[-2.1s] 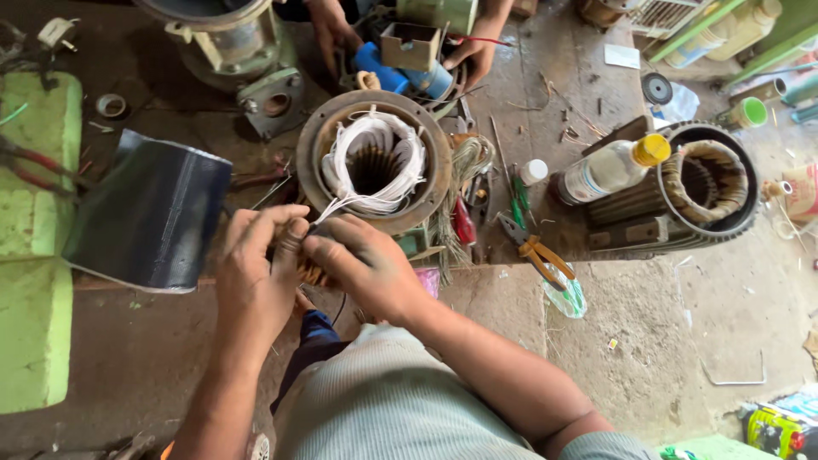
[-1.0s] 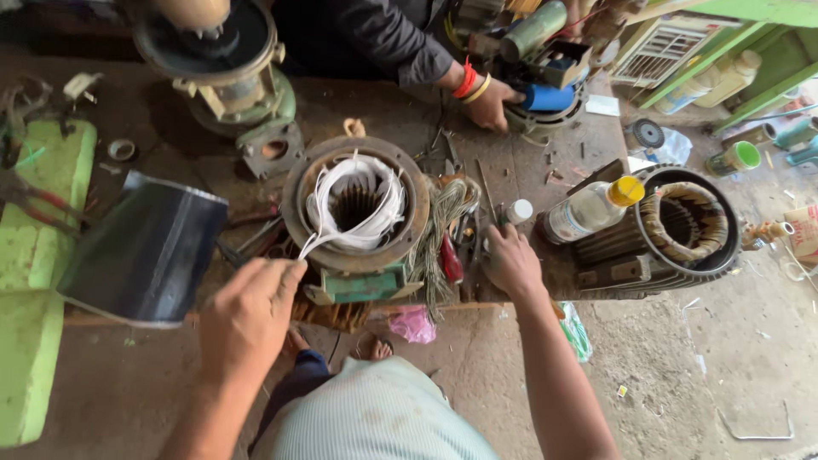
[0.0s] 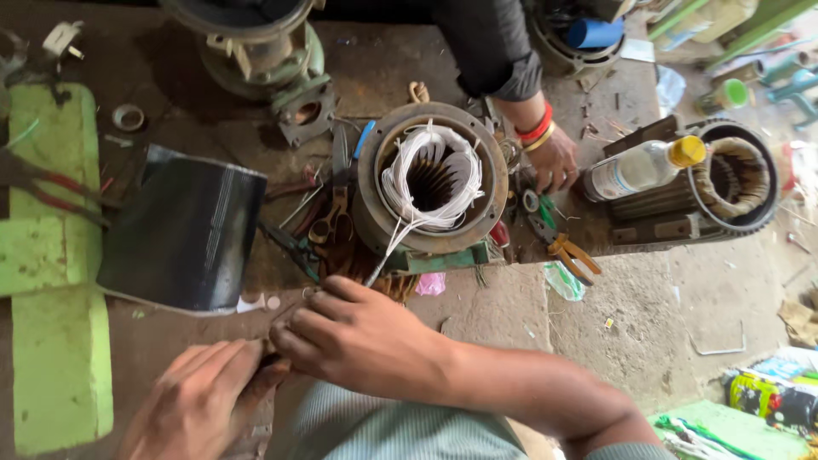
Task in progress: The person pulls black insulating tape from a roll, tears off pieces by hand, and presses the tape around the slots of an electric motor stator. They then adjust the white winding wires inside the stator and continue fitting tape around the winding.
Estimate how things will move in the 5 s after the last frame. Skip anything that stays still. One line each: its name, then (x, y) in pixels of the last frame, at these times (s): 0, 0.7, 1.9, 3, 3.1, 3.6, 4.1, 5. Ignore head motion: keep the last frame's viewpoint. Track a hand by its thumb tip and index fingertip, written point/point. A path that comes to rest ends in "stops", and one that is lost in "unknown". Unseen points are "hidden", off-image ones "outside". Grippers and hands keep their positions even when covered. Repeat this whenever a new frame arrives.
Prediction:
black insulating sleeve: (271, 353) (242, 338) (403, 132) (381, 154) (378, 150) (376, 157) (342, 157) (361, 150)
left hand: (286, 366)/(272, 332) (421, 259)/(417, 199) (415, 223)/(426, 221) (413, 134)/(410, 108) (410, 139)/(407, 111) (405, 139)/(401, 129) (433, 207)/(437, 191) (416, 224)/(408, 224)
right hand: (302, 359)/(283, 330) (271, 344)/(242, 315) (442, 125)/(435, 98) (435, 133)/(421, 102) (435, 134)/(425, 102) (434, 133)/(436, 109) (427, 131)/(432, 109) (462, 242)/(452, 192)

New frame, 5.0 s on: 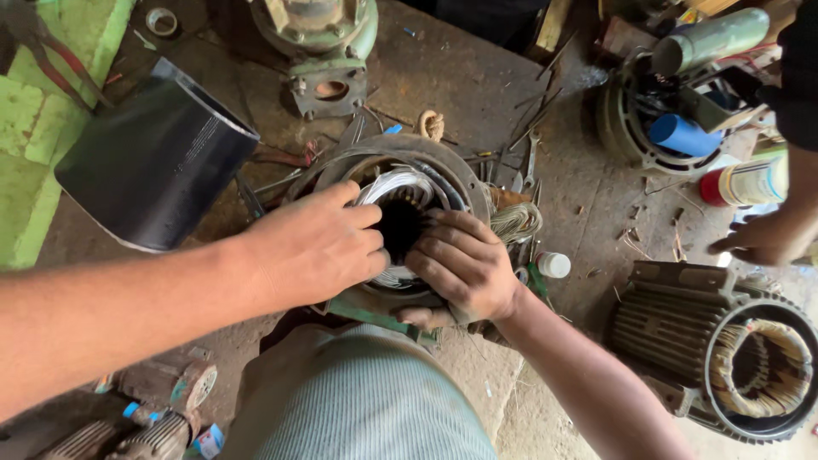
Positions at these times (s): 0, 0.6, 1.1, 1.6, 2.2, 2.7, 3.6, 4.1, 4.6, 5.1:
black insulating sleeve: (383, 151) (369, 148) (374, 152) (373, 148) (408, 153) (390, 162) stops
left hand: (359, 269)/(353, 264) (362, 276)/(369, 271) (364, 265)/(371, 263) (360, 265)/(354, 265) (284, 215)/(308, 212) (198, 255)/(164, 205) (94, 141)/(64, 107) outside outside (36, 400)/(57, 310)
right hand: (394, 313)/(411, 254) (387, 314)/(407, 255) (383, 312)/(410, 255) (390, 293)/(411, 259) (378, 291)/(401, 245) (446, 380)/(454, 358) (497, 335)/(510, 330) unknown

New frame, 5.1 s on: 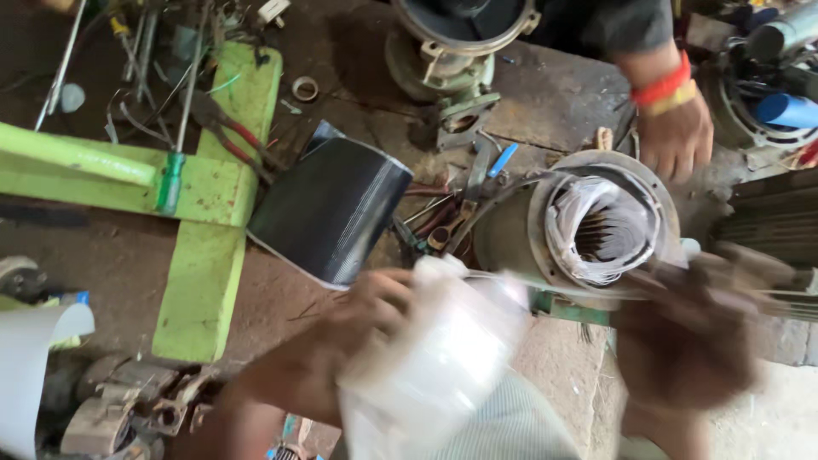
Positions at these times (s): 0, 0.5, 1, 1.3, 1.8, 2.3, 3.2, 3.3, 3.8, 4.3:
white binding tape spool in plastic wrap: (428, 364) (362, 169) (378, 168) (378, 168) (344, 160) (355, 146) hidden hidden hidden (420, 156)
length of white binding tape: (562, 287) (553, 358) (506, 288) (539, 279) (615, 341) (520, 300) (541, 329) (545, 332) (422, 269) (559, 316)
left hand: (399, 411)/(412, 332) (367, 227)/(358, 193) (624, 387)/(619, 379) (611, 335)/(610, 334) (363, 183)/(353, 140) (354, 172)/(356, 158) (515, 241)/(495, 220) (519, 256)/(501, 232) (712, 356)/(718, 319) (643, 283)/(628, 230)
right hand: (724, 316)/(693, 270) (728, 424)/(721, 400) (719, 364)/(698, 319) (787, 430)/(745, 397) outside outside (661, 310)/(692, 298) (657, 296)/(715, 283) (636, 295)/(675, 269) (644, 291)/(685, 263)

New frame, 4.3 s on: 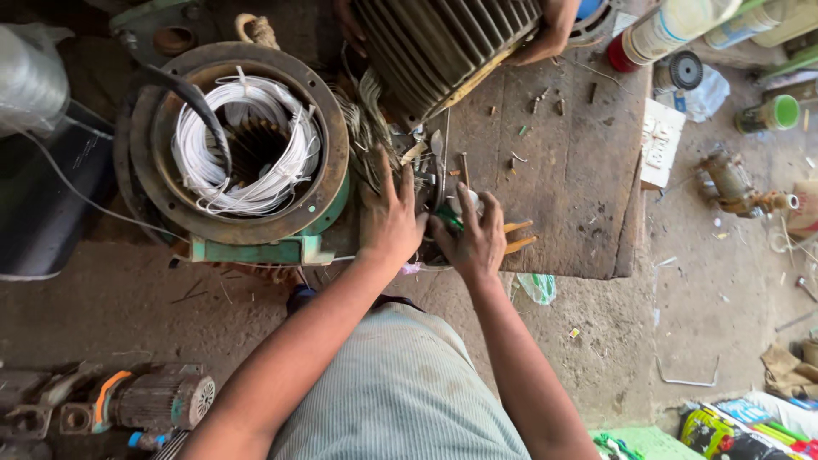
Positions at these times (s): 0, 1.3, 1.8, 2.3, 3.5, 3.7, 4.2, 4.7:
length of white binding tape: (339, 259) (402, 266) (411, 266) (409, 266) (436, 290) (450, 266) (232, 273) (312, 207)
bundle of grey twine: (368, 128) (358, 114) (346, 97) (344, 92) (500, 130) stops
left hand: (430, 212)/(405, 155) (417, 171)/(386, 146) (413, 151)/(378, 127) (397, 150)/(381, 136) (430, 145)/(397, 106) (450, 149)/(428, 104) (391, 276)/(381, 253) (222, 203)/(225, 174)
right hand: (434, 220)/(463, 185) (441, 213)/(466, 181) (441, 212)/(465, 181) (440, 211)/(465, 181) (523, 217)/(520, 207) (525, 214)/(525, 202) (545, 252)/(543, 245) (122, 88)/(128, 42)

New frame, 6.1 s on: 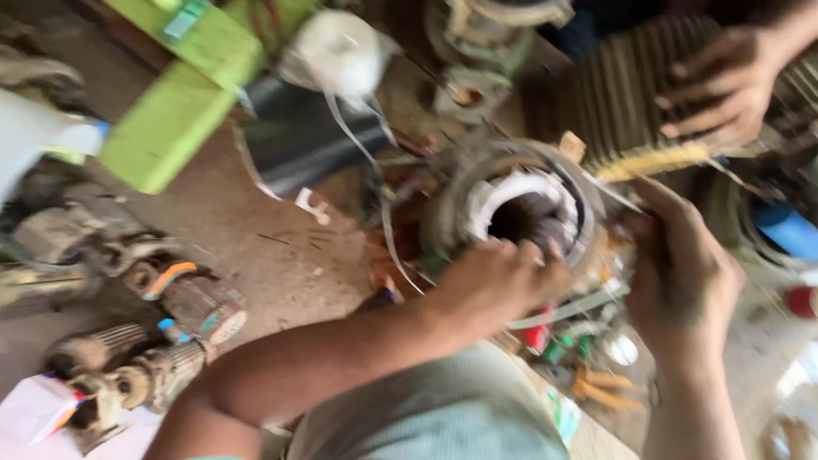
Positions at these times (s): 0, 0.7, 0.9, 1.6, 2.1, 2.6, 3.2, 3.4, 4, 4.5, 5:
length of white binding tape: (562, 310) (564, 326) (566, 320) (571, 321) (573, 324) (562, 258) (557, 353) (542, 295) (515, 236) (526, 272) (531, 282)
left hand: (527, 279)/(556, 257) (489, 263)/(514, 257) (494, 265)/(507, 260) (516, 275)/(527, 269) (511, 293)/(515, 282) (551, 260)/(531, 247) (554, 322)/(555, 285) (543, 305)/(526, 298) (508, 271)/(505, 258) (504, 286)/(515, 263) (526, 294)/(527, 276)
right hand: (638, 213)/(633, 187) (552, 206)/(522, 189) (547, 216)/(524, 210) (533, 236)/(513, 244) (530, 251)/(509, 236) (562, 290)/(552, 278) outside/(545, 450) (626, 336)/(608, 327) (559, 231)/(554, 219) (548, 212)/(527, 201) (527, 223)/(530, 231)

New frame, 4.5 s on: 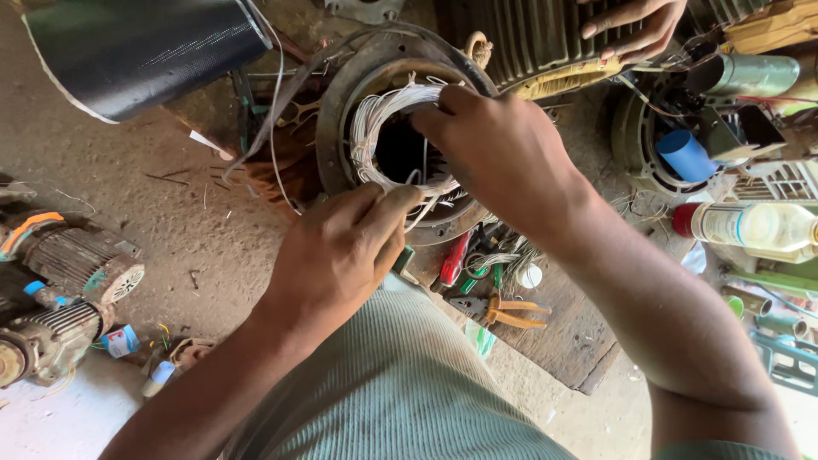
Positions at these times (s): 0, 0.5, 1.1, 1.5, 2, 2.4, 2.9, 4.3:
length of white binding tape: (422, 204) (431, 215) (456, 213) (459, 194) (447, 178) (508, 227) (470, 226) (444, 226)
left hand: (397, 222)/(407, 194) (421, 230)/(422, 208) (439, 220)/(427, 222) (467, 210)/(442, 195) (475, 89)/(459, 108) (457, 144)/(424, 127) (444, 134)/(392, 117) (448, 149)/(408, 182)
right hand: (447, 132)/(424, 117) (429, 146)/(433, 156) (429, 161)/(418, 143) (447, 245)/(456, 223) (471, 222)/(463, 215) (584, 249)/(520, 258) (513, 306)/(503, 305) (459, 259)/(469, 239)

